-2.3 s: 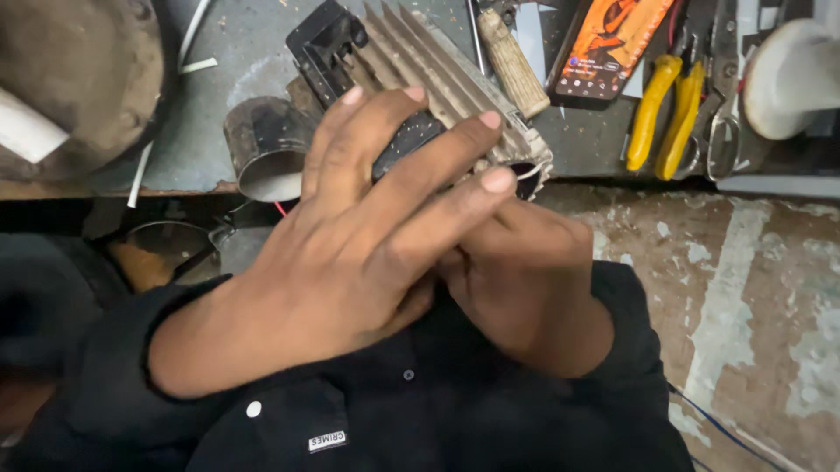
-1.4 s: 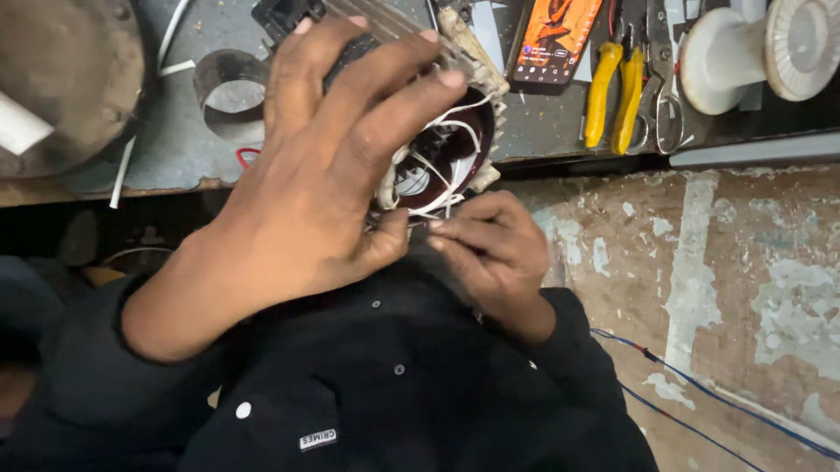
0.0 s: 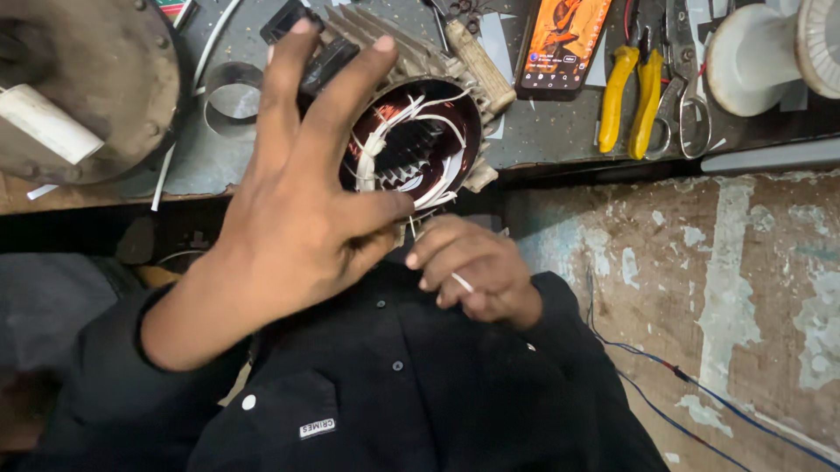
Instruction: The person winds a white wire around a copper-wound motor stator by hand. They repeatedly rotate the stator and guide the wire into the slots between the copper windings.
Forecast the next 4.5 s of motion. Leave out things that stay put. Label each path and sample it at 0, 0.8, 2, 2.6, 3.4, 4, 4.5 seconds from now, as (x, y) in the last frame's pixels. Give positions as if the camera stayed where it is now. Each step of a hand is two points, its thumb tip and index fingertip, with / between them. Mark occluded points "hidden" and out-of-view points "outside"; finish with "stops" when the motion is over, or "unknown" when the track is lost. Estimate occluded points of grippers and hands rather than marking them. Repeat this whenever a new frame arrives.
motor stator in finned metal housing: (400, 121) (392, 116) (378, 122) (384, 128) (351, 111) (353, 137) (350, 160)
white binding wire: (440, 258) (448, 252) (455, 278) (429, 263) (375, 210) (606, 227) (554, 292)
left hand: (392, 226)/(390, 205) (377, 215)/(396, 205) (405, 216)/(389, 190) (398, 219)/(380, 196) (370, 227)/(350, 209) (372, 242)/(348, 217) (377, 252)/(355, 222)
right hand: (465, 305)/(442, 303) (439, 282)/(446, 269) (428, 294)/(455, 289) (463, 373)/(446, 317) (383, 246)/(428, 214) (660, 284)/(637, 257) outside

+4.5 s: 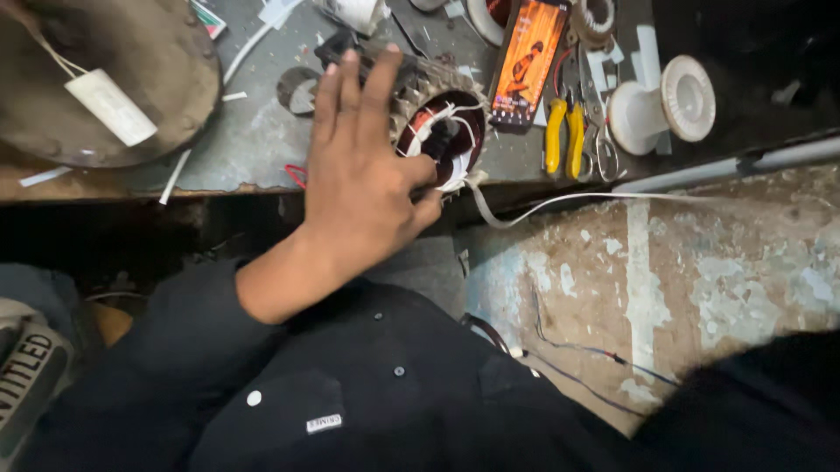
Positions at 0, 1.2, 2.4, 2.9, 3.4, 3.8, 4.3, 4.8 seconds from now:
motor stator in finned metal housing: (427, 118) (422, 33) (419, 89) (421, 101) (435, 113) (439, 116) (447, 98) (450, 93)
white binding wire: (577, 198) (479, 147) (454, 164) (438, 214) (516, 284) (449, 218) (468, 223) (491, 218)
left hand: (433, 196)/(426, 164) (425, 154)/(407, 81) (412, 183)/(395, 58) (414, 189)/(397, 67) (418, 186)/(397, 68) (419, 191)/(401, 77) (426, 186)/(413, 81) (434, 188)/(437, 156)
right hand: (768, 226)/(768, 204) (484, 156)/(501, 143) (462, 187)/(458, 160) (442, 247)/(452, 235) (524, 291)/(526, 264) (458, 227)/(447, 199) (500, 242)/(481, 258) (507, 214)/(491, 242)

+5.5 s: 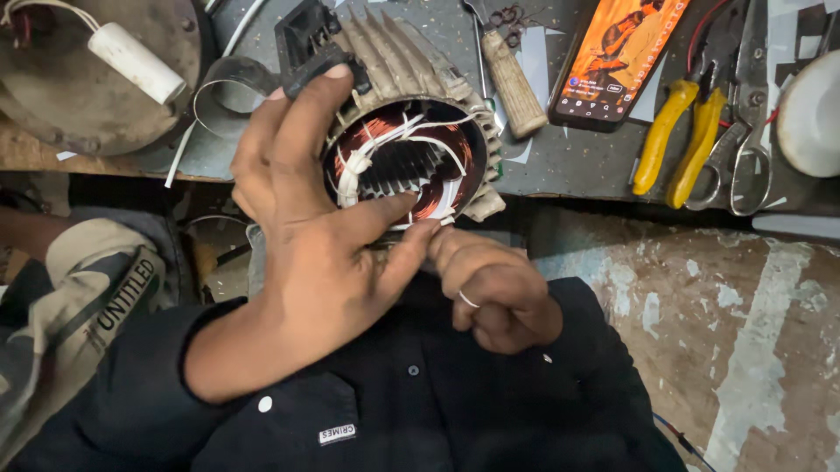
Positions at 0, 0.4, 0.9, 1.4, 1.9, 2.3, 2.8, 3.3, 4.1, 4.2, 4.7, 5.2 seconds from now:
motor stator in finned metal housing: (396, 131) (389, 149) (318, 127) (315, 93) (324, 80) (340, 104) (347, 167) (338, 164) (323, 171) (323, 166) (301, 167) (318, 151)
white binding wire: (466, 298) (449, 274) (396, 284) (368, 182) (407, 138) (364, 153) (381, 319) (621, 414) (446, 240) (446, 235) (436, 233) (403, 236)
left hand: (427, 231)/(406, 200) (418, 233)/(408, 203) (396, 210)/(380, 161) (354, 199)/(356, 143) (400, 207)/(364, 115) (408, 206)/(359, 130) (388, 245)/(366, 214) (383, 239)/(359, 212) (382, 240)/(356, 216) (383, 239)/(359, 215) (378, 236)/(353, 214) (386, 230)/(364, 206)
right hand: (460, 292)/(465, 320) (458, 343)/(483, 352) (428, 372)/(436, 329) (296, 93)/(383, 129) (385, 57)/(428, 95) (363, 172)/(393, 145) (378, 368)/(418, 317) (606, 328)/(607, 321) (501, 249)/(487, 236) (493, 230)/(475, 220) (475, 219)/(440, 193) (432, 263)/(413, 242)

